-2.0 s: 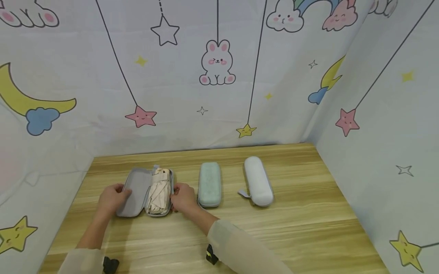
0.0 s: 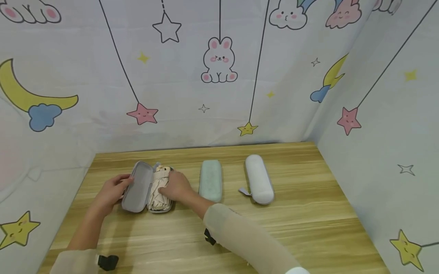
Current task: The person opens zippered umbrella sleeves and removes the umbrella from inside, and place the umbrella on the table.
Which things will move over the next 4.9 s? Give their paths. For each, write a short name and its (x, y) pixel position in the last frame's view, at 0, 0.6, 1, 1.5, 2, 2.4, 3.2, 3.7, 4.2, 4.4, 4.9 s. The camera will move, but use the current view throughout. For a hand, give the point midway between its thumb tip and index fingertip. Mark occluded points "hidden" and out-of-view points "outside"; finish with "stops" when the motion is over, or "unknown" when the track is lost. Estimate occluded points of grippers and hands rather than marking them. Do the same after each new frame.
gray zippered umbrella case: (147, 189) (147, 189) (144, 189) (140, 189) (138, 188) (136, 188) (139, 188) (135, 189) stops
beige folded umbrella: (160, 188) (159, 188) (153, 187) (154, 189) (153, 187) (159, 183) (168, 182) (169, 184) (168, 187) stops
left hand: (130, 175) (130, 176) (130, 175) (126, 175) (122, 174) (119, 173) (120, 174) (116, 174) stops
right hand: (162, 185) (160, 180) (155, 180) (158, 182) (157, 182) (163, 180) (172, 177) (173, 179) stops

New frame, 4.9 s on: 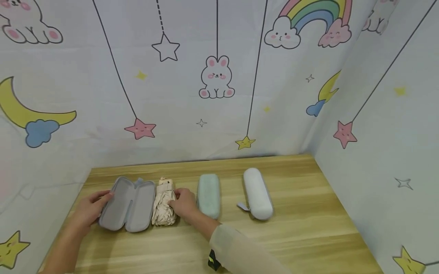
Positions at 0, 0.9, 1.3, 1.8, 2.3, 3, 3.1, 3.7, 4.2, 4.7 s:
left hand: (109, 190) (108, 191) (106, 191) (105, 195) (102, 191) (108, 182) (110, 181) (129, 181) (144, 182) (159, 179)
right hand: (168, 195) (168, 196) (168, 195) (168, 194) (171, 190) (183, 191) (185, 191) (194, 189) (202, 183) (208, 180)

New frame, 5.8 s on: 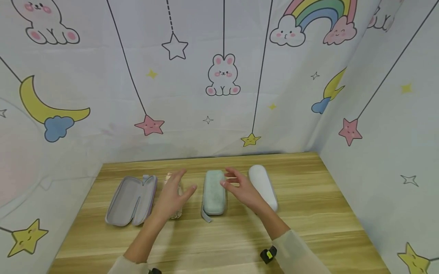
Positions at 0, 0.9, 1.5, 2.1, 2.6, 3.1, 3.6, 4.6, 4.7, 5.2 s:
left hand: (188, 176) (202, 181) (206, 188) (205, 188) (207, 191) (204, 192) (209, 193) (209, 189) stops
right hand: (219, 174) (220, 177) (218, 184) (216, 184) (219, 181) (219, 181) (222, 180) (222, 181) (222, 180) (222, 177)

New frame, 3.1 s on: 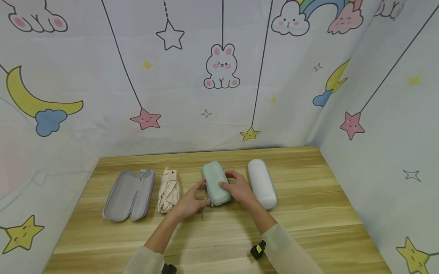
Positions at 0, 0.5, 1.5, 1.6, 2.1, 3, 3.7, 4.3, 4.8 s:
mint green zippered umbrella case: (216, 183) (217, 182) (219, 185) (219, 185) (219, 183) (212, 171) (216, 185) (218, 189) (220, 188)
left hand: (203, 188) (207, 188) (207, 185) (208, 184) (208, 182) (204, 172) (208, 181) (209, 181) (215, 183)
right hand: (218, 177) (220, 175) (221, 176) (221, 176) (221, 173) (218, 167) (221, 177) (222, 183) (222, 177)

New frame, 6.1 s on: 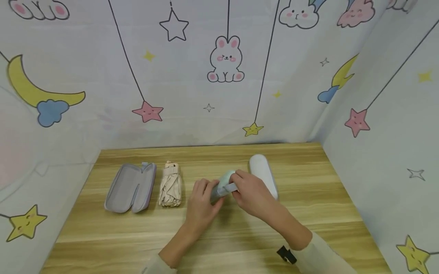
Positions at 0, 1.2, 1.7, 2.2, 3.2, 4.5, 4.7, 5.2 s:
left hand: (218, 188) (215, 188) (215, 188) (216, 186) (211, 188) (212, 171) (213, 170) (212, 165)
right hand: (228, 188) (229, 183) (230, 180) (232, 178) (233, 179) (225, 171) (222, 170) (220, 168)

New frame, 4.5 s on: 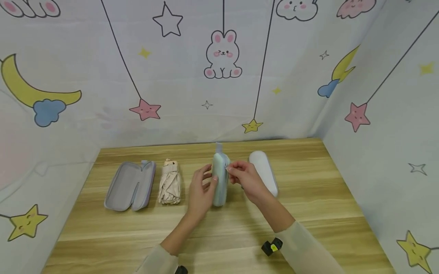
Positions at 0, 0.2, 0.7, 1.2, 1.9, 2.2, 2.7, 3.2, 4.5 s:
right hand: (224, 168) (221, 168) (218, 165) (219, 170) (219, 171) (219, 173) (220, 177) (219, 177) (218, 182)

